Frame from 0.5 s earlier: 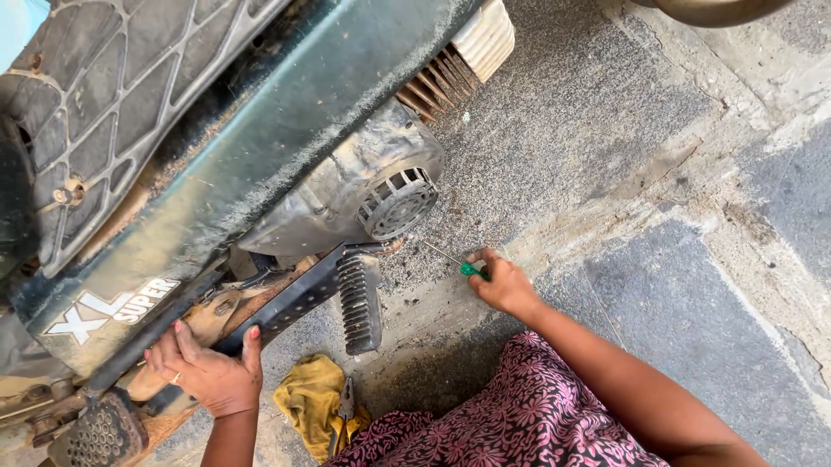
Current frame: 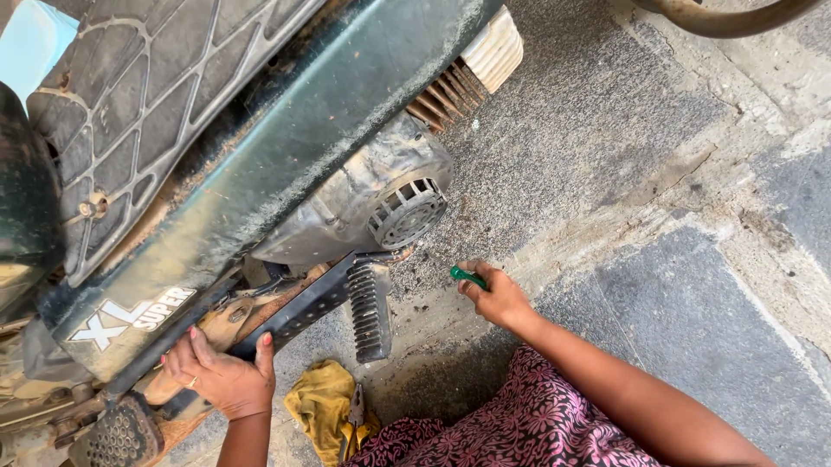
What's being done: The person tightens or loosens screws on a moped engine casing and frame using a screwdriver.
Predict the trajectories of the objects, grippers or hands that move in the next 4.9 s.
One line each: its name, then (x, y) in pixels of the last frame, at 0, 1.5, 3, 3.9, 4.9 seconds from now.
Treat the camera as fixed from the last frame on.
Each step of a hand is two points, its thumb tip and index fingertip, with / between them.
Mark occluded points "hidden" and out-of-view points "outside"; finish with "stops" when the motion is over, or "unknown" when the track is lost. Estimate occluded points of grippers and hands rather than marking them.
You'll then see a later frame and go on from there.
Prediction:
green-handled screwdriver: (460, 274) (518, 229) outside outside outside
left hand: (270, 331)/(193, 328) (258, 313)/(185, 314) (218, 338)/(201, 295) (277, 334)/(203, 294) outside
right hand: (462, 286)/(461, 267) (513, 243)/(513, 221) outside outside outside

